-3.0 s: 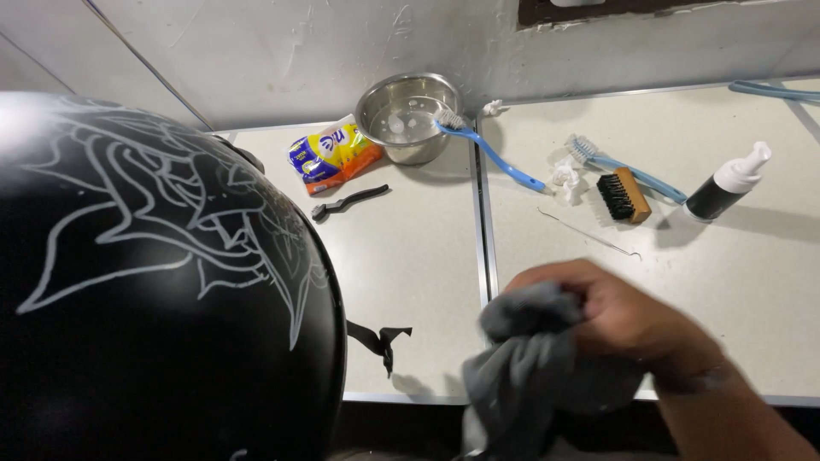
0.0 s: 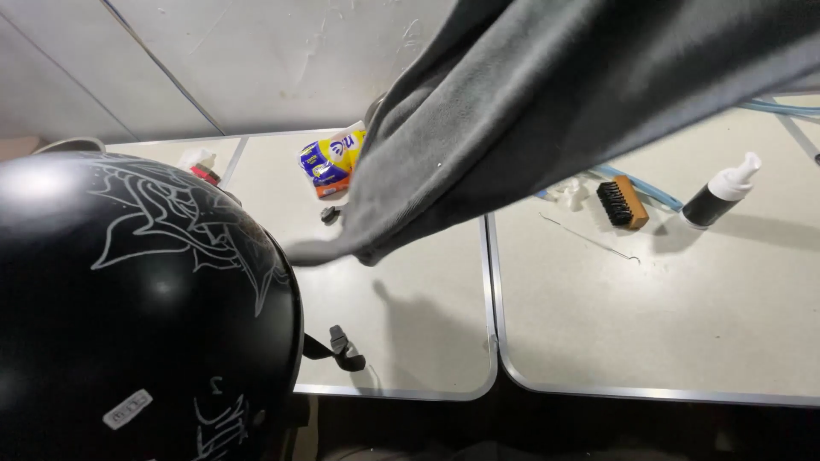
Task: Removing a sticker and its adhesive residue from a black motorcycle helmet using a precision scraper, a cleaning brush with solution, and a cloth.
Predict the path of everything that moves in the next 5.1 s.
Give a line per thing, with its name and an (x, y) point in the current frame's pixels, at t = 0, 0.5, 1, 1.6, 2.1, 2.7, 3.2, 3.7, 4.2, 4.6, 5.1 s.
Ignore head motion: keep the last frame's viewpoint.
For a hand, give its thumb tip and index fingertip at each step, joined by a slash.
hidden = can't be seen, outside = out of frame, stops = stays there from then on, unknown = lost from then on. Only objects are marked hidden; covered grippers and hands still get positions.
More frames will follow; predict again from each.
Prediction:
black motorcycle helmet: hidden hidden (237, 254) (333, 258) (372, 224) (406, 194) (442, 264) (441, 261) (446, 265) (452, 253) (461, 253)
gray cloth: (551, 115) (502, 291) (532, 285) stops
white-handled precision scraper: (589, 238) hidden hidden hidden hidden hidden hidden (643, 251) (683, 256) (594, 292) (587, 289)
right hand: (784, 74)/(773, 79) (643, 320)/(633, 263) (547, 319)/(535, 275) (442, 348)/(422, 325) (467, 335)/(452, 318) (492, 304)/(485, 298) (629, 234)/(619, 225) (653, 260)/(638, 251) (662, 273)/(662, 268) (548, 311)/(549, 307) (542, 305)/(552, 299)

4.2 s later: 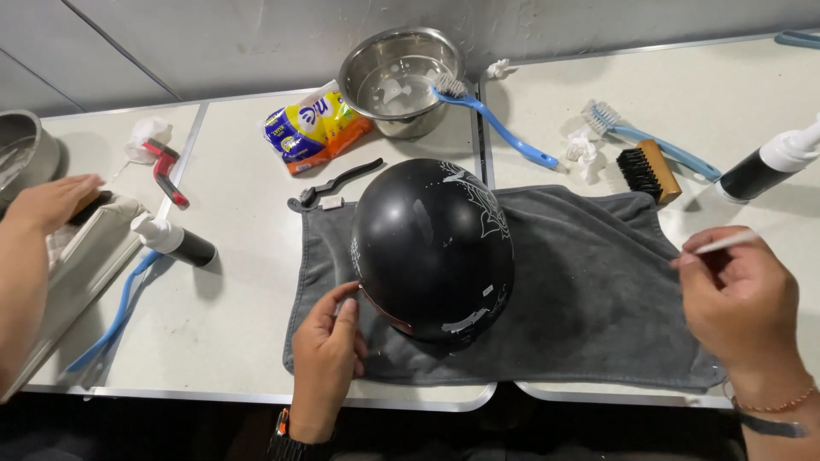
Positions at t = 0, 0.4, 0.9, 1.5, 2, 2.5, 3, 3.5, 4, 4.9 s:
black motorcycle helmet: (433, 254) (437, 251) (448, 248) stops
white-handled precision scraper: (720, 243) (608, 291) (602, 288) (585, 286) stops
left hand: (351, 302)/(362, 286) (370, 280)/(380, 260) (452, 259)/(447, 204) stops
right hand: (687, 257)/(687, 252) (551, 303)/(553, 300) (545, 299)/(557, 293) (519, 294)/(539, 294) (511, 298)/(532, 296) (507, 299)/(532, 296) (508, 293)/(532, 293) stops

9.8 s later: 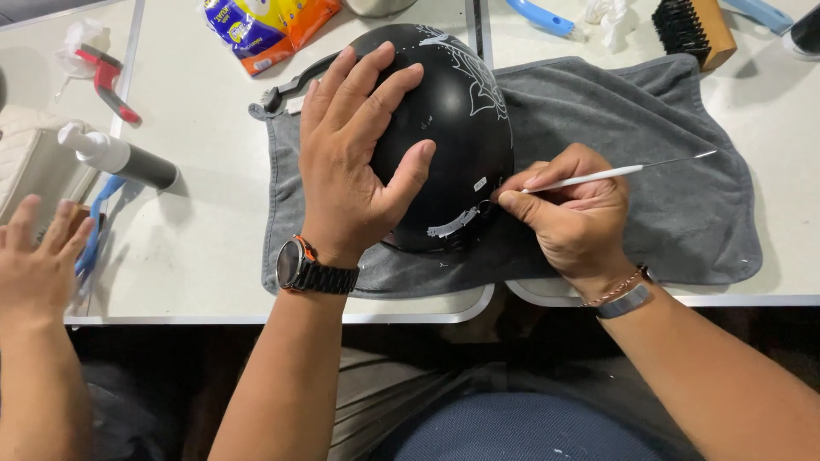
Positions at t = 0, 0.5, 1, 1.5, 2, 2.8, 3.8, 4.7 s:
white-handled precision scraper: (592, 177) (590, 183) (589, 188) (597, 182) (583, 186) (611, 152) (610, 182) (595, 168)
right hand: (502, 195)/(535, 190) (501, 200)/(534, 196) (497, 202)/(530, 200) (503, 196)/(538, 193) (493, 205)/(527, 202) (538, 171)/(571, 159) (552, 189)/(582, 184) (557, 172)/(567, 172)

